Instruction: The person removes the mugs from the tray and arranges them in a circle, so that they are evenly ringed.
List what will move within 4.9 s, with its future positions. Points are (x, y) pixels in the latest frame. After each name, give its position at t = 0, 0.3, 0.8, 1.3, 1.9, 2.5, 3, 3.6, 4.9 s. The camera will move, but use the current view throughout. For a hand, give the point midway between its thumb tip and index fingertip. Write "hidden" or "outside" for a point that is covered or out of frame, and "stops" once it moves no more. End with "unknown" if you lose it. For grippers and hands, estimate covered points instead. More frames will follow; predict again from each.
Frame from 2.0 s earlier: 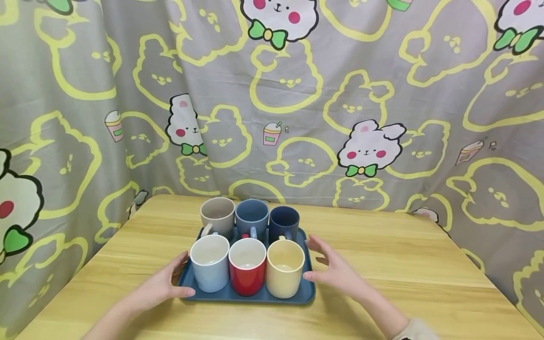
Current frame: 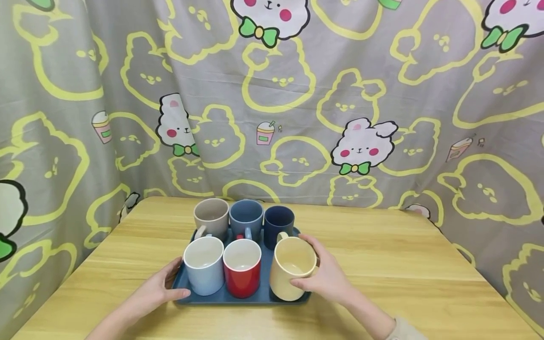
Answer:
pale yellow mug: (292, 268) (314, 263) (353, 250) (364, 241) (364, 235) stops
right hand: (295, 259) (320, 254) (359, 242) (370, 231) (371, 225) (370, 224) (380, 213) (331, 215) (244, 256)

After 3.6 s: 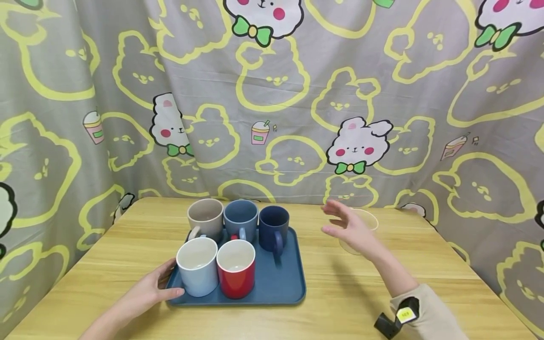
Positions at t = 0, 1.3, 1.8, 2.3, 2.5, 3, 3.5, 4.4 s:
red mug with white interior: (236, 269) (236, 269) (235, 270) (235, 271) (236, 272) (252, 275) (293, 275) (331, 250)
right hand: (325, 215) (238, 257) (234, 262) (234, 262) (235, 261) (252, 263) (297, 263) (336, 240)

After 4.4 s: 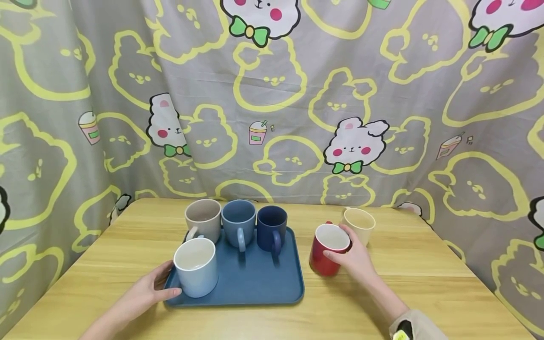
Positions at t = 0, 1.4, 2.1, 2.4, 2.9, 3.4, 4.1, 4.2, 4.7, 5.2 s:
right hand: (334, 239) (341, 236) (350, 230) (334, 226) (272, 240) (226, 253) (199, 257) stops

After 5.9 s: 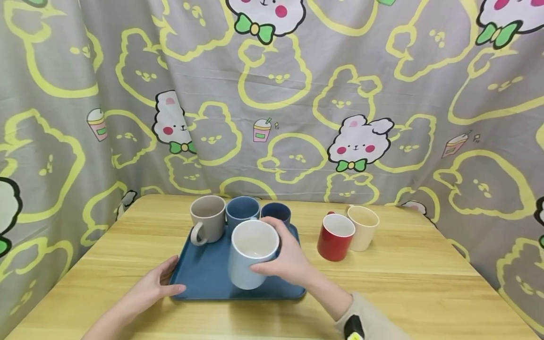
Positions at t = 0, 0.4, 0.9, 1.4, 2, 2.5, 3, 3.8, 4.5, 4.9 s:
light blue mug with white interior: (252, 254) (303, 250) (374, 248) (401, 250) (399, 250) (393, 246) stops
right hand: (254, 244) (308, 242) (381, 241) (408, 242) (406, 242) (400, 239) (410, 233) (368, 205) (299, 230) (280, 242)

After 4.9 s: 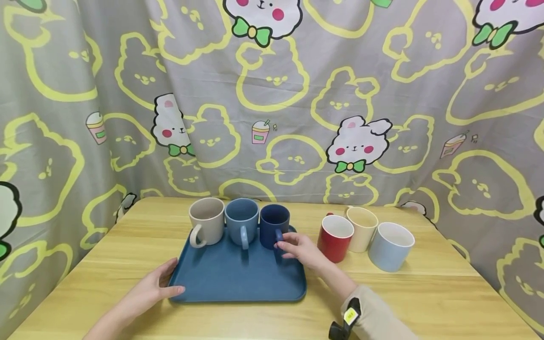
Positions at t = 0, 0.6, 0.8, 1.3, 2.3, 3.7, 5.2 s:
dark navy mug: (275, 227) (276, 229) (276, 230) (288, 227) (366, 240) (354, 268) (350, 266)
right hand: (279, 243) (279, 245) (280, 247) (294, 252) (371, 271) (352, 297) (346, 220)

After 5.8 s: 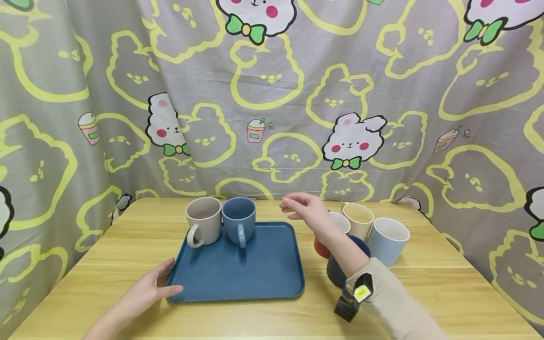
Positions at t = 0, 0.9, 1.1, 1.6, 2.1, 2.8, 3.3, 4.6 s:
slate blue mug: (239, 220) (239, 220) (239, 220) (239, 223) (244, 212) (300, 191) (347, 193) (419, 250)
right hand: (282, 201) (241, 236) (236, 239) (240, 236) (250, 228) (312, 209) (365, 213) (452, 282)

